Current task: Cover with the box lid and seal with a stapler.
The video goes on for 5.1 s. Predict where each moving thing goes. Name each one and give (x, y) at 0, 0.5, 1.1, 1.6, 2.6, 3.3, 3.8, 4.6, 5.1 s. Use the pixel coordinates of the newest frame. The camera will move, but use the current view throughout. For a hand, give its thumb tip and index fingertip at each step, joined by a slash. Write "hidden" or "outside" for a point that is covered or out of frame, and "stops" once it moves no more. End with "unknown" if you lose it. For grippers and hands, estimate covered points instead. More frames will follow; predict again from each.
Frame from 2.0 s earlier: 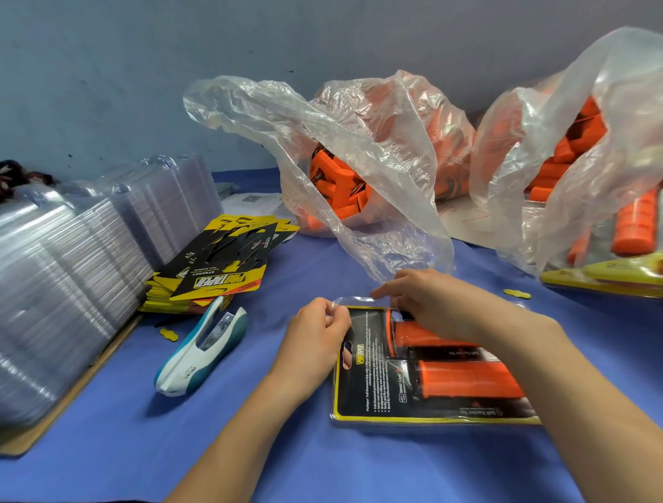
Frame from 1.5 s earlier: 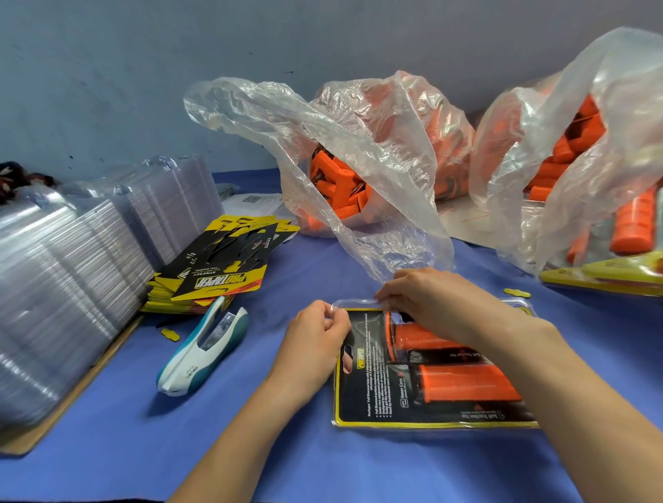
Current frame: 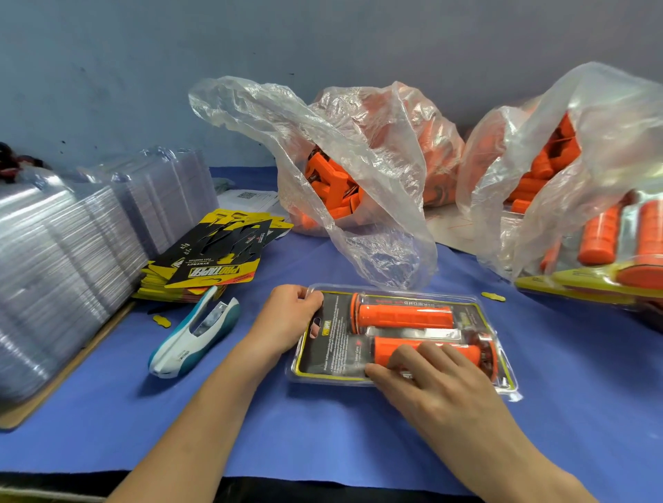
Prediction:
blister pack of orange grips: (402, 340) (402, 339) (401, 331) (399, 330) (397, 333) (401, 331) (414, 326) (422, 340) (405, 352)
teal and white stapler: (194, 336) (207, 326) (243, 409) (310, 403) (316, 391) (325, 402) (232, 394) (197, 335) (197, 335)
left hand: (317, 291)/(318, 314) (236, 325)/(207, 299) (272, 356)/(289, 379) (331, 346)/(341, 377) (339, 334)/(354, 378) (345, 335)/(358, 382) (278, 350)/(282, 386) (336, 315)/(335, 317) (324, 305)/(324, 318)
right hand: (399, 376)/(377, 369) (396, 377)/(376, 363) (401, 366)/(370, 345) (381, 368)/(370, 361) (378, 369)/(370, 365) (361, 355)/(346, 333) (376, 363)/(360, 342) (379, 371)/(359, 366) (458, 286)/(444, 267)

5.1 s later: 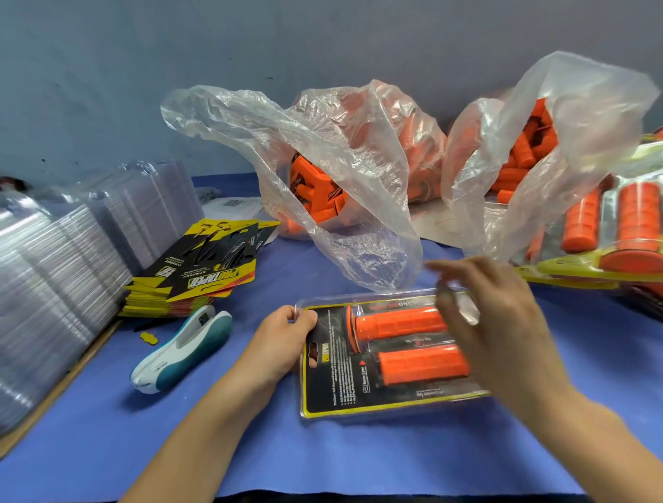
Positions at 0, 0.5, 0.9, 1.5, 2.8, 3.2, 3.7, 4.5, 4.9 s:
blister pack of orange grips: (396, 353) (392, 345) (384, 331) (367, 309) (363, 317) (364, 316) (364, 310) (363, 315) (360, 315)
left hand: (312, 311)/(312, 324) (301, 299)/(305, 314) (326, 280)/(328, 281) (373, 375)/(379, 355) (341, 380)/(338, 373) (350, 384)/(339, 381) (348, 381)/(340, 381) (357, 386)/(340, 385) (327, 335)/(324, 342)
right hand: (440, 284)/(425, 265) (454, 296)/(445, 299) (455, 310)/(450, 313) (426, 332)/(422, 317) (373, 368)/(370, 369) (391, 364)/(371, 370) (379, 364)/(365, 374) (367, 359)/(396, 356) (404, 350)/(411, 351)

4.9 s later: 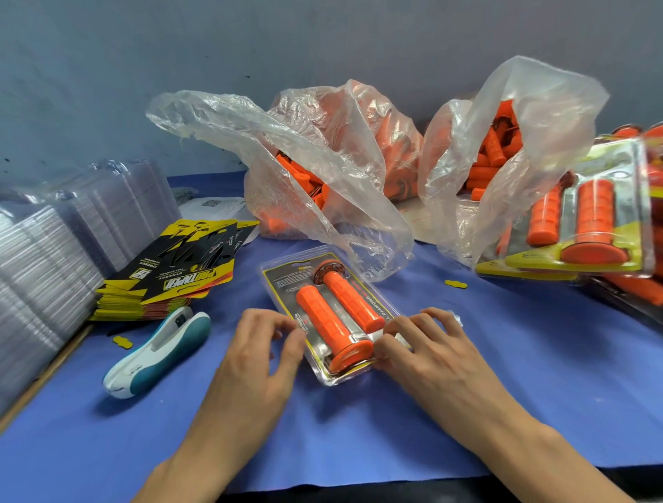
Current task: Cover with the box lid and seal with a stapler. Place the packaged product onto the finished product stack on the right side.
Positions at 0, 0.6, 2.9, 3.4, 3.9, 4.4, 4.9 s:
blister pack of orange grips: (338, 311) (338, 313) hidden hidden outside hidden hidden
left hand: (303, 331)/(301, 338) (299, 313)/(310, 322) unknown
right hand: (380, 344)/(387, 344) (363, 361)/(361, 355) unknown

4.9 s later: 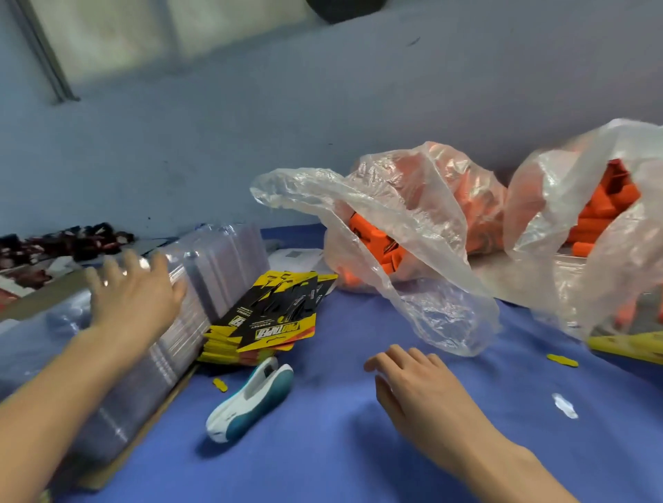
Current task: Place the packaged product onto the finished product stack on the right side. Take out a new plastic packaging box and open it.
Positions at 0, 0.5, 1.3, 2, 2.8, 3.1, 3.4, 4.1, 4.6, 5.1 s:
clear plastic clamshell box: hidden hidden hidden (100, 277) outside outside outside (291, 391) (513, 440) (485, 433)
left hand: (174, 286)/(150, 268) (153, 290)/(146, 285) (142, 289)/(143, 286) (101, 261)/(108, 259) outside outside outside (146, 249)/(148, 260) (402, 346)/(386, 354) (299, 336)/(288, 317)
right hand: (376, 376)/(362, 367) (379, 410)/(371, 401) (297, 416)/(279, 408) (135, 345)/(126, 314) (67, 269)/(89, 220) (59, 45)/outside (6, 86)/(31, 37) (352, 258)/(332, 275) (526, 365)/(517, 371) (428, 368)/(427, 344)

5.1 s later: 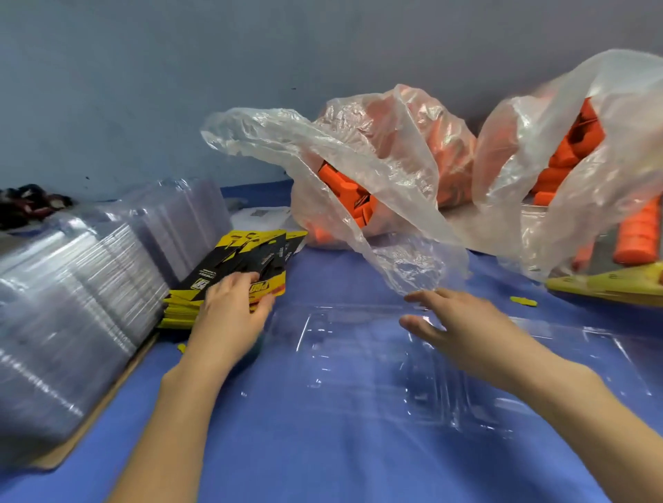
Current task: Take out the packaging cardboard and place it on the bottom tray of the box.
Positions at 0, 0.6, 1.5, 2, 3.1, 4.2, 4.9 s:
clear plastic clamshell box: (456, 371) (488, 379) stops
black and yellow cardboard insert: (247, 268) (235, 280) (353, 248) (363, 288) (373, 361) (384, 398) (382, 375)
left hand: (269, 294)/(257, 275) (251, 292)/(241, 297) (266, 248)/(279, 247) (281, 276)/(288, 277) (301, 315)/(298, 296) (329, 354)/(327, 340) (342, 343)/(347, 321)
right hand: (402, 316)/(401, 293) (429, 331)/(417, 303) (441, 246)/(410, 248) (449, 259)/(435, 268) (468, 342)/(446, 310) (463, 351)/(449, 338) (474, 340)/(447, 319)

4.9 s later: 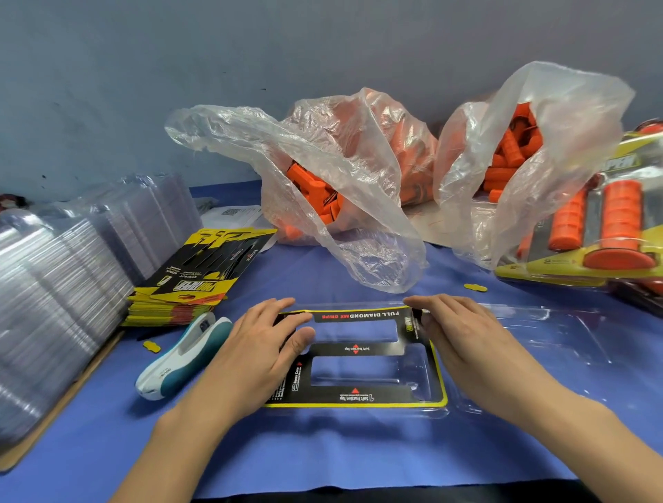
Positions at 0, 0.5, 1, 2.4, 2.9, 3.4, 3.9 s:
left hand: (307, 329)/(313, 311) (286, 318)/(293, 312) (284, 330)/(287, 329) (436, 401)/(434, 380) (250, 304)/(260, 297) (263, 315)/(259, 313) (282, 322)/(268, 298)
right hand: (426, 321)/(405, 304) (429, 325)/(409, 304) (423, 327)/(409, 321) (440, 324)/(413, 297) (399, 302)/(376, 278) (299, 359)/(303, 295) (303, 367)/(308, 304)

